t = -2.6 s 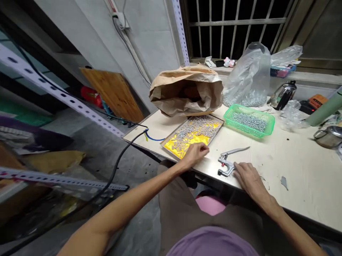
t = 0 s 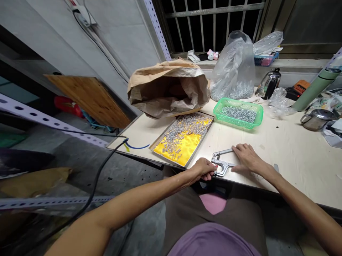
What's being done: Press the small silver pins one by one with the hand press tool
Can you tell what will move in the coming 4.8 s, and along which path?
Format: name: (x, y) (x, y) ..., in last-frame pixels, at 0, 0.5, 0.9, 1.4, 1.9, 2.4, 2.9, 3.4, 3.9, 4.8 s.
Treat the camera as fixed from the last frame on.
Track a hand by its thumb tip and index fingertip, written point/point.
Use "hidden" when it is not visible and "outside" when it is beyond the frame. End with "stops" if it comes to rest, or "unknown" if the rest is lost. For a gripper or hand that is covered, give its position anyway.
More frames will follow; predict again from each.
silver hand press pliers: (222, 164) (225, 164) (230, 159) (232, 159) (233, 159) (223, 161) (223, 159) (222, 156) (225, 158) (225, 158)
left hand: (218, 168)/(213, 173) (219, 167)/(213, 173) (233, 165)/(230, 161) unknown
right hand: (232, 169)/(230, 148) (236, 167)/(234, 155) (237, 162)/(236, 154) unknown

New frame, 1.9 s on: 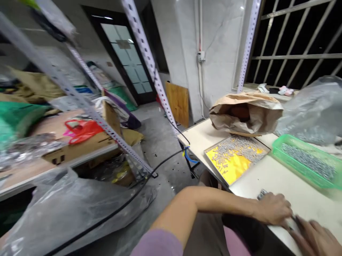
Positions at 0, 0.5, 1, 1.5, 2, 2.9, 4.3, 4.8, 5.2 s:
silver hand press pliers: (283, 212) (271, 207) (272, 204) (271, 199) (278, 205) (278, 205) (274, 202) (275, 205) (273, 206)
small silver pin: hidden hidden hidden hidden hidden (236, 159) (259, 194) (263, 203) (263, 204)
left hand: (289, 231)/(280, 217) outside/(295, 243) outside/(294, 233) outside/(301, 226) (237, 159)/(238, 158) (239, 161)/(238, 159) (261, 197)/(257, 195) (269, 206)/(259, 203) (265, 206)/(261, 204)
right hand: (290, 229)/(285, 215) (298, 201)/(296, 203) (259, 203)/(259, 207) (262, 193)/(257, 197) (318, 146)/(315, 145) (235, 161)/(233, 158) (290, 216)/(283, 208) (294, 222)/(287, 218) (293, 222)/(286, 219)

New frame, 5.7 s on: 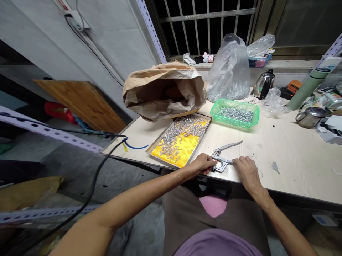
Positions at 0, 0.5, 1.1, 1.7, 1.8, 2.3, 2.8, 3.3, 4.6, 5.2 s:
silver hand press pliers: (223, 160) (223, 160) (221, 164) (222, 165) (222, 165) (234, 160) (230, 164) (228, 163) (224, 161) (222, 160)
small silver pin: (215, 164) (215, 165) (215, 170) (214, 170) hidden hidden hidden hidden hidden hidden
left hand: (218, 163)/(213, 167) (217, 165)/(213, 167) (217, 169)/(212, 171) (215, 167)/(210, 174) (216, 163)/(212, 167) (232, 171)/(233, 155) (235, 168)/(233, 166) (236, 174)/(236, 164) (219, 162)/(219, 163) (212, 160)/(208, 159)
right hand: (237, 162)/(234, 164) (236, 163)/(234, 164) (232, 171)/(228, 146) (234, 167)/(233, 156) (234, 167)/(233, 158) (241, 172)/(237, 157) (239, 167)/(240, 169) (241, 170)/(237, 159) (238, 148)/(236, 147) (240, 148)/(235, 147)

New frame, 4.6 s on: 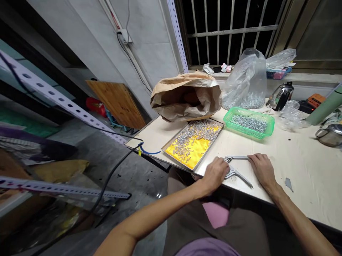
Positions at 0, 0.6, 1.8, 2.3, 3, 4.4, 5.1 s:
silver hand press pliers: (234, 169) (232, 167) (232, 168) (231, 167) (230, 169) (230, 170) (243, 169)
small silver pin: hidden hidden hidden (224, 165) (224, 171) (223, 175) hidden
left hand: (228, 168)/(227, 169) (221, 165)/(218, 164) (194, 143)/(195, 144) (223, 165)/(222, 167) (226, 172)/(218, 174) (224, 173)/(218, 178) (240, 177)/(241, 165)
right hand: (249, 157)/(247, 156) (251, 157)/(246, 156) (250, 160)/(248, 155) (240, 174)/(237, 170) (243, 172)/(239, 170) (244, 178)/(242, 161) (248, 181)/(246, 166)

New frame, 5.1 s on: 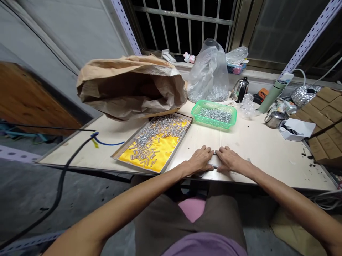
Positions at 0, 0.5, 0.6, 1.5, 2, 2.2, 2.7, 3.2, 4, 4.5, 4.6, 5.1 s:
silver hand press pliers: (214, 159) (211, 160) (207, 159) (201, 161) (203, 163) (200, 162) (201, 163) stops
left hand: (212, 168)/(211, 156) (213, 164)/(212, 158) (216, 167)/(216, 158) (229, 182)/(228, 169) (161, 136)/(158, 139) (155, 138)/(156, 142) (153, 141)/(156, 143) (194, 164)/(193, 167) (193, 170)/(186, 173) (192, 170)/(186, 174) (192, 170)/(186, 175) (196, 166)/(192, 168)
right hand: (218, 169)/(216, 156) (219, 163)/(216, 156) (218, 160)/(215, 150) (185, 157)/(182, 163) (214, 129)/(213, 127) (207, 164)/(206, 165) (212, 166)/(210, 168) (212, 166)/(210, 167) (213, 168)/(210, 169) (212, 171)/(209, 147) (211, 171)/(208, 148) (212, 168)/(211, 158)

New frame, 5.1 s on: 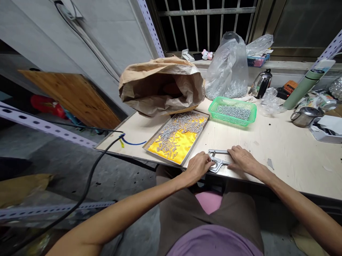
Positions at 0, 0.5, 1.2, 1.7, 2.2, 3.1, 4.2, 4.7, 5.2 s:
silver hand press pliers: (218, 161) (229, 160) (222, 157) (219, 159) stops
small silver pin: hidden hidden hidden hidden hidden (205, 157) (211, 164) (211, 165) hidden
left hand: (213, 162)/(210, 163) (229, 167)/(229, 155) (233, 166)/(233, 157) (243, 186)/(239, 169) (205, 153)/(207, 153) (202, 156)/(203, 157) (213, 166)/(208, 168) (213, 166)/(208, 169) unknown
right hand: (228, 166)/(228, 156) (234, 168)/(234, 157) (235, 153)/(232, 149) (212, 162)/(212, 164) (233, 102)/(234, 100) (230, 161)/(230, 165) (232, 162)/(229, 164) (229, 163)/(227, 159) (229, 166)/(227, 146)

